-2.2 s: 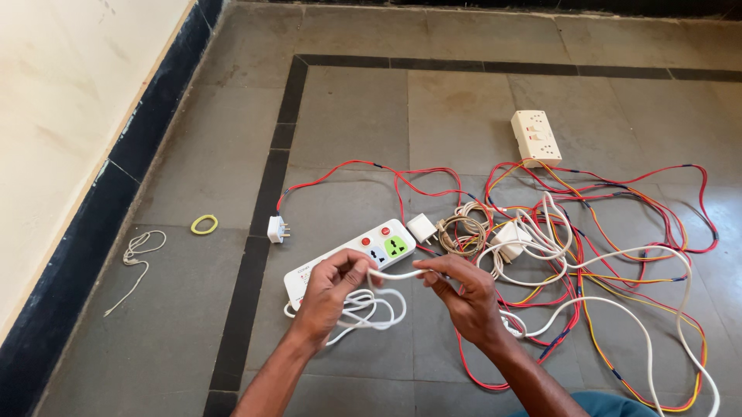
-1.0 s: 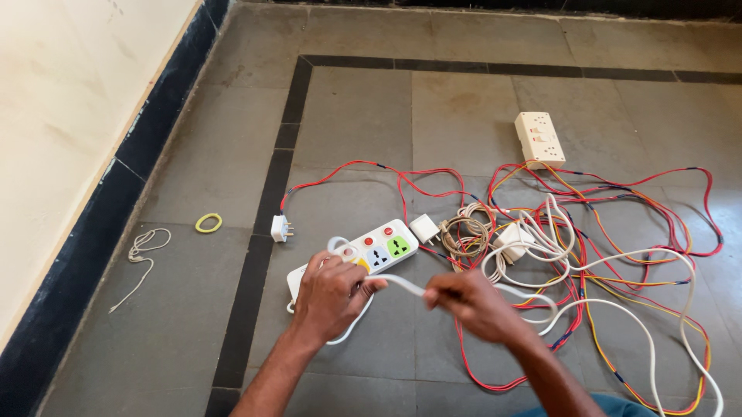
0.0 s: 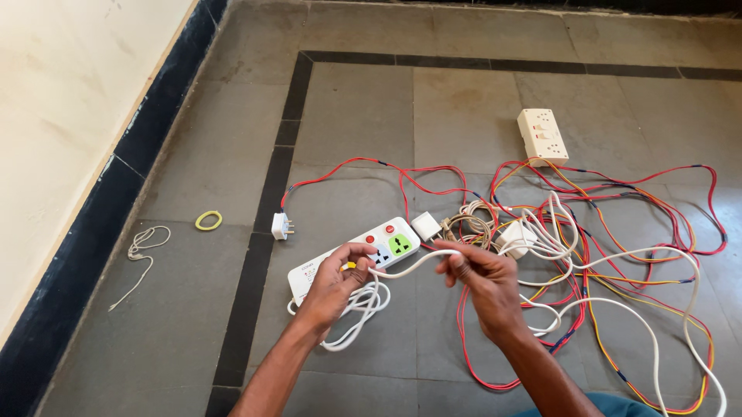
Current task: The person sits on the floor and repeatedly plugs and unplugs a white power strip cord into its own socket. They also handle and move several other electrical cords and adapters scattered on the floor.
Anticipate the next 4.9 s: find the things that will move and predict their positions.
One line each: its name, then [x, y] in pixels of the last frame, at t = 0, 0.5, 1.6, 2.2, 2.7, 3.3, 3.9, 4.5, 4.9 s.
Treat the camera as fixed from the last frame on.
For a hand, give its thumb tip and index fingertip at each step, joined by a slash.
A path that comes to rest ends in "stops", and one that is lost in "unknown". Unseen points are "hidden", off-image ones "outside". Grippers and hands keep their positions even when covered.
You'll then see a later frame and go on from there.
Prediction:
thick white power strip cord: [409, 269] [419, 276] [384, 286] [418, 278] [410, 253] [394, 294] [411, 264] [378, 287] [406, 265]
left hand: [369, 257]/[377, 254] [374, 265]/[385, 279] [356, 249]/[351, 256] [401, 299]/[393, 299] [364, 270]/[363, 264] [379, 291]/[371, 293] [351, 265]/[350, 260] [367, 270]/[370, 281] [368, 257]/[379, 263]
right hand: [450, 259]/[438, 244] [469, 247]/[470, 233] [399, 301]/[406, 282] [434, 263]/[447, 261] [448, 252]/[458, 253] [412, 296]/[411, 293] [462, 265]/[466, 278] [390, 315]/[392, 299] [433, 272]/[434, 263]

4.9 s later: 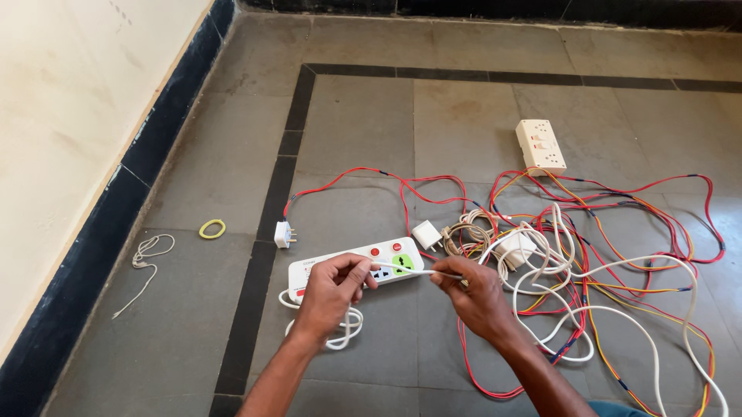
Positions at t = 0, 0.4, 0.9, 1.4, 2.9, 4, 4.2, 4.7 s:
thick white power strip cord: [406, 270] [388, 271] [397, 288] [407, 301] [410, 266] [403, 289] [396, 293] [410, 272]
left hand: [369, 263]/[380, 268] [376, 271]/[374, 280] [380, 286]/[379, 285] [373, 306]/[382, 305] [366, 281]/[363, 271] [391, 289]/[380, 278] [384, 284]/[375, 279] [391, 291]/[387, 281]
right hand: [433, 277]/[434, 268] [414, 290]/[401, 267] [449, 303]/[411, 288] [449, 294]/[420, 292] [454, 266]/[452, 260] [421, 283]/[417, 278] [403, 307]/[402, 292] [450, 275]/[441, 271]

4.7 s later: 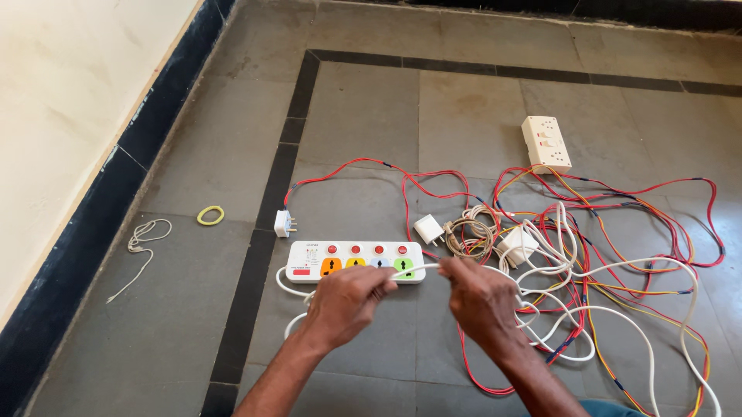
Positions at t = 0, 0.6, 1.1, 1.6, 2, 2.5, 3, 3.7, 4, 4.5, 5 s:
thick white power strip cord: [415, 268] [397, 268] [396, 242] [410, 249] [398, 256] [393, 283] [388, 278] [418, 250] [394, 275] [413, 283] [413, 275]
left hand: [395, 286]/[391, 276] [370, 272]/[367, 269] [350, 256]/[347, 259] [374, 273]/[374, 274] [357, 259]/[354, 260] [372, 272]/[367, 272] [363, 260]/[362, 264] [387, 287]/[385, 289] [397, 298]/[393, 305] [398, 323]/[400, 307] [400, 295]/[394, 305]
right hand: [455, 271]/[446, 267] [425, 294]/[423, 277] [449, 270]/[450, 250] [458, 262]/[456, 235] [457, 281]/[439, 252] [447, 299]/[414, 276] [414, 295]/[417, 283] [469, 263]/[464, 241] [429, 283]/[417, 258] [462, 277]/[441, 266] [451, 274]/[435, 260]

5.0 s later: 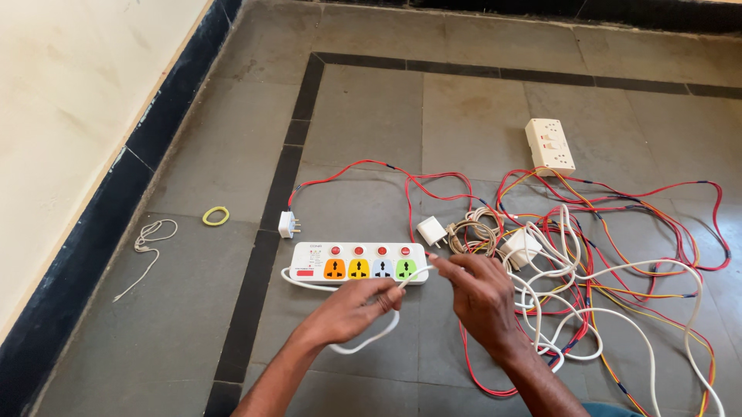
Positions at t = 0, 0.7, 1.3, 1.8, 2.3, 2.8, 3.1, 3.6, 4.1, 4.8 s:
thick white power strip cord: [414, 275] [400, 273] [407, 281] [424, 302] [415, 274] [407, 274] [410, 258] [399, 284] [414, 283] [420, 291]
left hand: [401, 294]/[395, 304] [381, 268]/[360, 280] [364, 286]/[394, 279] [382, 310]/[411, 303] [381, 282]/[380, 282] [395, 303]/[392, 280] [388, 294]/[385, 264] [343, 279]/[372, 248] [389, 276]/[391, 291] [388, 287]/[384, 294]
right hand: [452, 273]/[436, 259] [446, 286]/[422, 274] [446, 289]/[421, 276] [450, 286]/[427, 278] [457, 268]/[449, 257] [443, 277]/[431, 258] [455, 275]/[441, 258] [433, 305]/[433, 321] [447, 276]/[437, 271] [444, 290]/[448, 310]

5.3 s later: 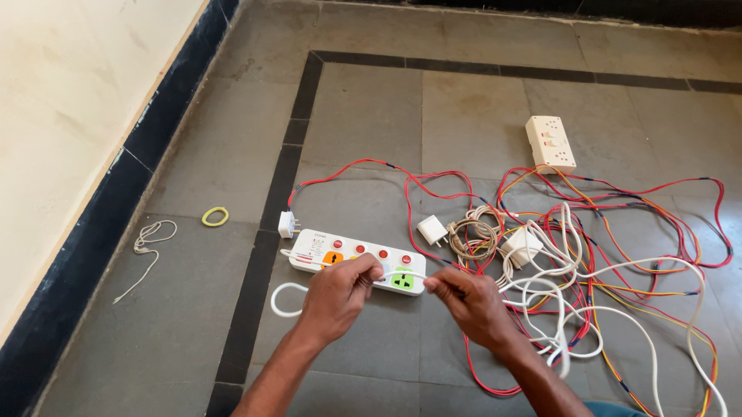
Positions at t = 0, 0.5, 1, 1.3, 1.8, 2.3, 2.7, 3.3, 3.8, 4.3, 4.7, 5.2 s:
thick white power strip cord: [406, 273] [397, 287] [410, 288] [403, 290] [413, 281] [414, 274] [407, 274] [404, 269] [417, 276] [424, 267] [413, 277] [411, 256]
left hand: [376, 274]/[377, 270] [365, 277]/[378, 271] [368, 292]/[384, 290] [368, 290]/[374, 289] [376, 280]/[382, 279] [389, 288]/[386, 280] [385, 279]/[384, 267] [363, 263]/[371, 264] [380, 275]/[376, 273] [381, 264]/[380, 268] [396, 282]/[396, 284] [367, 267]/[363, 263]
right hand: [430, 285]/[435, 288] [423, 302]/[422, 295] [434, 290]/[436, 284] [431, 297]/[429, 290] [452, 284]/[435, 274] [450, 282]/[439, 274] [439, 278]/[434, 259] [440, 276]/[439, 256] [454, 271]/[458, 262] [469, 257]/[470, 247] [438, 275]/[432, 268] [459, 265]/[461, 257]

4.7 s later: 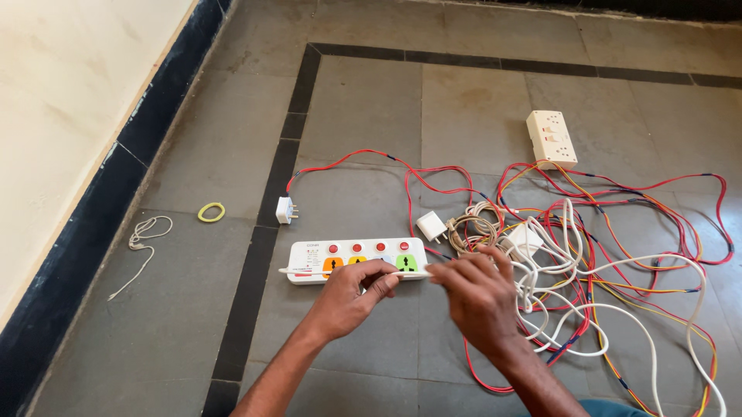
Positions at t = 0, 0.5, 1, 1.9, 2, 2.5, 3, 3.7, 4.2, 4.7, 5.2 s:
white power strip with coloured sockets: [357, 257] [362, 259] [357, 262] [358, 269] [359, 269] [356, 265] [361, 268] [361, 272] stops
thick white power strip cord: [414, 275] [412, 253] [403, 267] [380, 316] [384, 318] [377, 320] [405, 274] [410, 293] [419, 294] [402, 294] [385, 303]
left hand: [397, 280]/[396, 281] [368, 264]/[364, 260] [281, 261]/[289, 244] [307, 292]/[318, 279] [307, 295]/[318, 279] [299, 287]/[289, 271] [307, 274]/[291, 285] [326, 299]/[339, 280] [370, 331]/[382, 312] [371, 315]/[368, 312] [371, 312]/[368, 313]
right hand: [440, 272]/[433, 265] [461, 262]/[463, 255] [469, 268]/[464, 255] [436, 309]/[433, 288] [429, 313]/[430, 292] [431, 311]/[418, 295] [486, 281]/[480, 261] [483, 292]/[482, 277] [478, 294]/[485, 275] [439, 324]/[437, 288] [415, 335]/[393, 308]

